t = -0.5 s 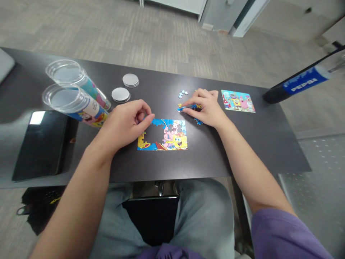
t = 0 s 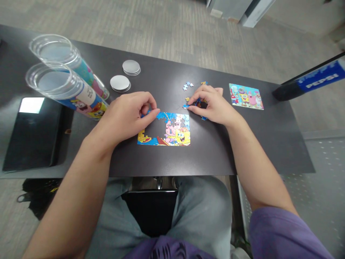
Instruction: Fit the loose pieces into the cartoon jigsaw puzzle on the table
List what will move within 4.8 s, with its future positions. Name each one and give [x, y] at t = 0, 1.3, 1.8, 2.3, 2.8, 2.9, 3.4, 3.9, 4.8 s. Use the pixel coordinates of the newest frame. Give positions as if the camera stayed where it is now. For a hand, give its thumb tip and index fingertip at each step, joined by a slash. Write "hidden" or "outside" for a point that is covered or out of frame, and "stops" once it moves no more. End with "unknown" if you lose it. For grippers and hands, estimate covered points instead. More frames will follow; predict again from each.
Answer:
small blue jigsaw piece: [185, 106] [172, 119] [172, 123] [171, 121] [171, 118] [171, 118] [172, 118] [172, 118] [176, 120]
left hand: [155, 112]/[152, 113] [155, 111]/[152, 111] [158, 111]/[151, 111] [155, 110]/[150, 110] [157, 112]/[151, 111] [157, 111]/[150, 111] [156, 112]/[151, 112] [164, 124]/[165, 118] [169, 127]/[173, 118]
right hand: [190, 108]/[189, 106] [169, 123]/[176, 116] [169, 121]/[171, 119] [169, 121]/[173, 118] [170, 124]/[170, 117] [170, 122]/[171, 117] [179, 101]/[186, 100] [174, 117]/[180, 115] [178, 118]/[180, 118]

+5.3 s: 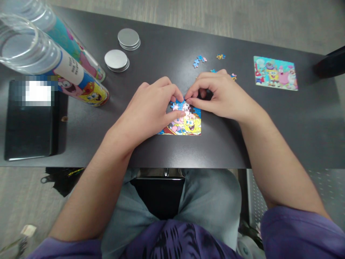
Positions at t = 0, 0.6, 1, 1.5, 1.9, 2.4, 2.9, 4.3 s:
small blue jigsaw piece: [183, 105] [183, 104] [183, 104] [181, 104] [180, 103] [181, 104] [181, 105] [213, 65]
left hand: [174, 113]/[180, 103] [175, 109]/[180, 105] [175, 108]/[179, 105] [174, 108]/[179, 105] [175, 112]/[179, 103] [177, 110]/[178, 105] [177, 110]/[179, 105] [172, 99]/[177, 95]
right hand: [185, 101]/[187, 103] [185, 103]/[185, 103] [185, 102]/[183, 102] [187, 105]/[183, 102] [184, 108]/[181, 101] [180, 110]/[180, 102] [185, 109]/[181, 100] [208, 65]/[217, 75]

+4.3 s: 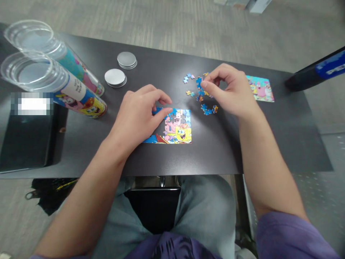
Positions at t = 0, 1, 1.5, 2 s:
small blue jigsaw piece: [199, 83] [179, 112] [174, 106] hidden
left hand: [165, 110]/[169, 107] [167, 112]/[170, 109] [167, 108]/[169, 107] [187, 117]/[182, 122]
right hand: [194, 83]/[203, 90] [178, 111]/[182, 107] [174, 105]/[178, 103] [182, 97]/[183, 87]

